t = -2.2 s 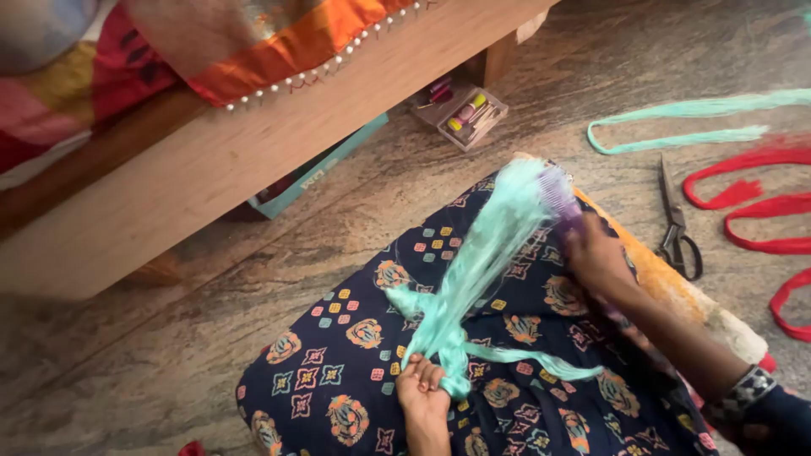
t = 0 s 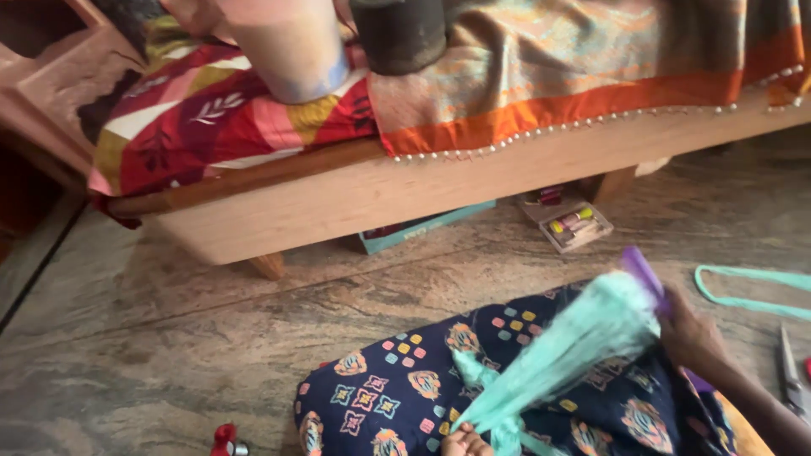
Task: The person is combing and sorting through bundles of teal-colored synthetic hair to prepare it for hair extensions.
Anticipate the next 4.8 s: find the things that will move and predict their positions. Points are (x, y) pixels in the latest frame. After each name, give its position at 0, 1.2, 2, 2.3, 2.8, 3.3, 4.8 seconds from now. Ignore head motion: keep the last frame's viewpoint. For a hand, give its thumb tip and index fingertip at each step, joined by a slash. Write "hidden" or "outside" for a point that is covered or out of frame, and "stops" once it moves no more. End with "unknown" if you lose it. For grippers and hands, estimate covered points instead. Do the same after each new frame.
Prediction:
purple comb: (645, 277) (657, 269) (687, 274) (632, 285) (519, 346) (547, 315) (591, 328)
thick teal synthetic hair bundle: (545, 365) (530, 362) (534, 352) (532, 356) (508, 372) (516, 366) (530, 368)
left hand: (466, 424)/(467, 424) (447, 422)/(448, 424) (433, 416)/(429, 418) (432, 419)/(428, 420) (435, 418)/(431, 421) (437, 421)/(435, 423) (443, 425)/(438, 426)
right hand: (657, 316)/(657, 293) (657, 321)/(654, 284) (688, 309)/(706, 276) (668, 307)/(658, 271) (558, 371)/(522, 334) (581, 340)/(559, 312) (641, 362)/(615, 326)

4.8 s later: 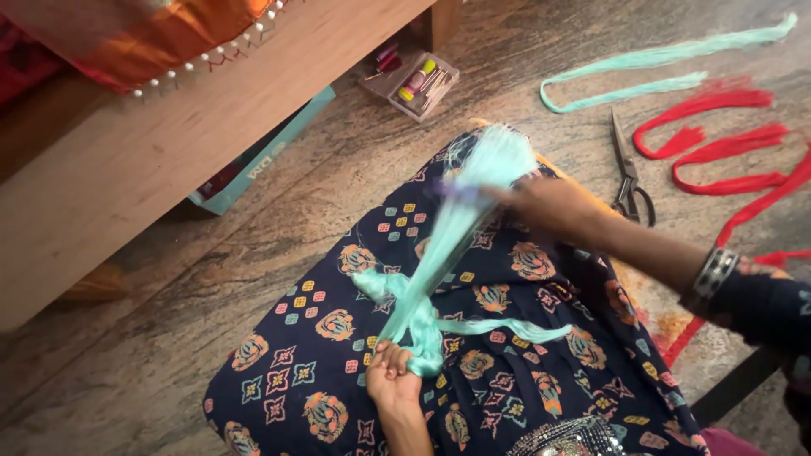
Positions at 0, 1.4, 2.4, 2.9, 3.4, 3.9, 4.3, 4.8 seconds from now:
purple comb: (464, 193) (483, 175) (495, 171) (513, 137) (501, 129) (489, 144) (519, 122) (517, 119)
left hand: (384, 343)/(379, 347) (381, 342)/(376, 348) (379, 343)/(377, 349) (379, 346)/(376, 351) (375, 346)/(372, 351) (374, 349)/(370, 354) stops
right hand: (513, 202)/(482, 180) (532, 208)/(498, 175) (535, 195)/(518, 175) (543, 173)/(537, 141) (544, 161)/(532, 128) (526, 171)/(516, 142) (541, 160)/(536, 127) (537, 152)/(537, 121)

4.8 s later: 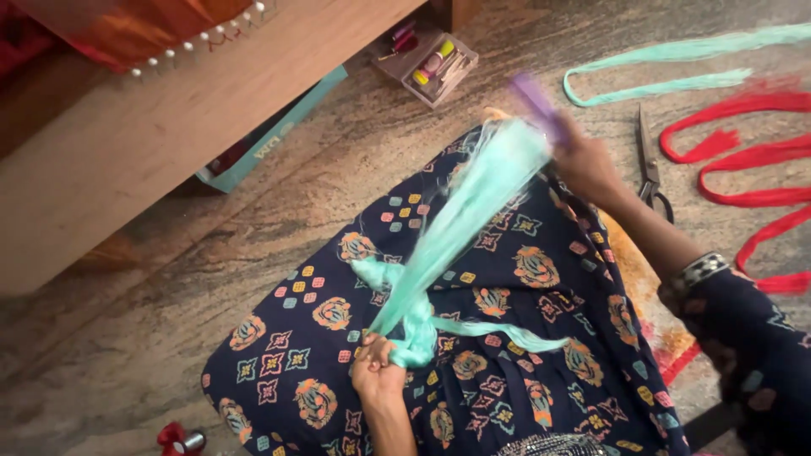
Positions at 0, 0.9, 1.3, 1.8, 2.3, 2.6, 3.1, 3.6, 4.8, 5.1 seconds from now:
purple comb: (539, 108) (575, 98) (511, 110) (549, 95) (513, 151) (483, 161) (581, 144) (502, 209) stops
thick teal synthetic hair bundle: (441, 243) (448, 250) (430, 248) (427, 252) (425, 254) (421, 256) (422, 253) (390, 251) (349, 247) (319, 258)
left hand: (370, 336)/(363, 341) (371, 341)/(364, 345) (355, 339)/(350, 342) (352, 340)/(345, 343) (351, 337)/(344, 343) (347, 336)/(343, 342) (343, 336)/(346, 340) (315, 308)/(320, 316) (282, 283)/(296, 294) (246, 308)/(249, 314)
right hand: (556, 145)/(560, 111) (572, 141)/(584, 110) (540, 153)/(539, 120) (554, 141)/(559, 107) (547, 176)/(549, 145) (532, 176)/(527, 148) (583, 172)/(593, 149) (505, 235)/(497, 223) (340, 302)/(355, 307) (406, 240)/(409, 254)

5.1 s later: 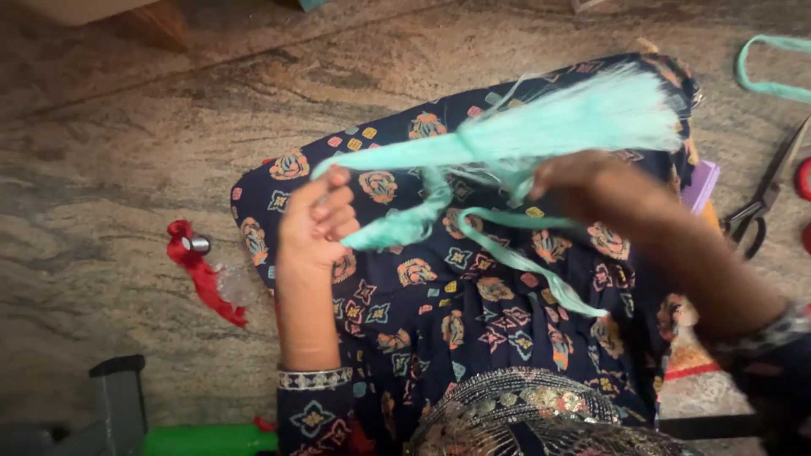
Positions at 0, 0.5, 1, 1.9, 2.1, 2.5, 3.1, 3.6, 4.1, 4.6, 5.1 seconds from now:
thick teal synthetic hair bundle: (437, 155) (371, 147) (357, 103) (435, 144) (354, 148) (343, 162) (351, 155) (439, 147) (434, 147) (416, 170) (408, 158)
left hand: (335, 174)/(339, 183) (220, 133)/(220, 134) (197, 86)/(201, 57) (157, 100)/(107, 39) outside (219, 6)/(274, 13) (191, 23)/(247, 22) (352, 65)/(390, 68) (371, 43)/(426, 74) (361, 22)/(430, 79) outside/(422, 58)

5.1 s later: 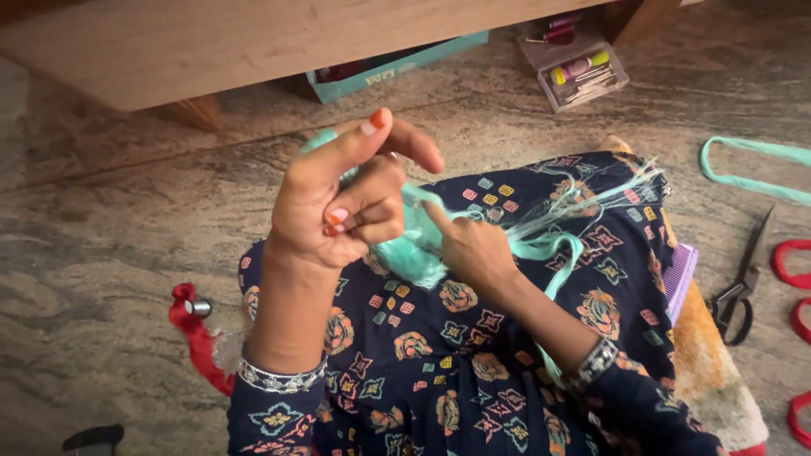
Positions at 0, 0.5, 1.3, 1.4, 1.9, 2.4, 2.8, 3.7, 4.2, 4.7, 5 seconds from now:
thick teal synthetic hair bundle: (413, 231) (408, 221) (388, 197) (383, 195) (378, 189) (366, 184) (360, 179) (392, 188) (388, 186) (366, 170) (337, 158)
left hand: (367, 114)/(425, 163) (371, 94)/(427, 145) (315, 15)/(371, 59) (304, 13)/(361, 58) (288, 6)/(357, 50) outside/(347, 24) outside/(345, 22) (350, 15)/(421, 72) (343, 13)/(414, 73) (266, 3)/(317, 35) outside/(173, 49)
right hand: (449, 241)/(429, 203) (465, 248)/(440, 220) (463, 250)/(441, 224) (467, 255)/(443, 223) (467, 257)/(450, 234) (464, 255)/(445, 230) (469, 256)/(450, 233) (433, 236)/(405, 194) (451, 236)/(414, 198) (438, 237)/(424, 209) (445, 240)/(416, 209)

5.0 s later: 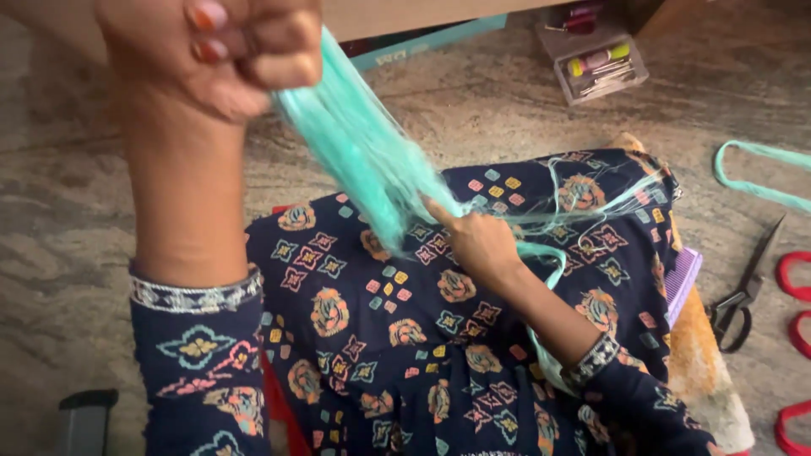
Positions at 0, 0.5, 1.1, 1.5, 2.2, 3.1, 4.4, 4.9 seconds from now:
thick teal synthetic hair bundle: (355, 146) (371, 141) (346, 144) (370, 165) (374, 180) (359, 158) (335, 170) (345, 203)
left hand: outside/(192, 21) outside outside outside/(412, 41) (335, 11)/(405, 117) outside/(387, 43) outside/(367, 99) (283, 56)/(356, 178)
right hand: (458, 234)/(429, 201) (451, 240)/(429, 216) (460, 276)/(459, 268) (444, 218)/(442, 186) (460, 235)/(441, 205) (464, 251)/(432, 217) (436, 201)/(413, 163) (430, 210)/(402, 182)

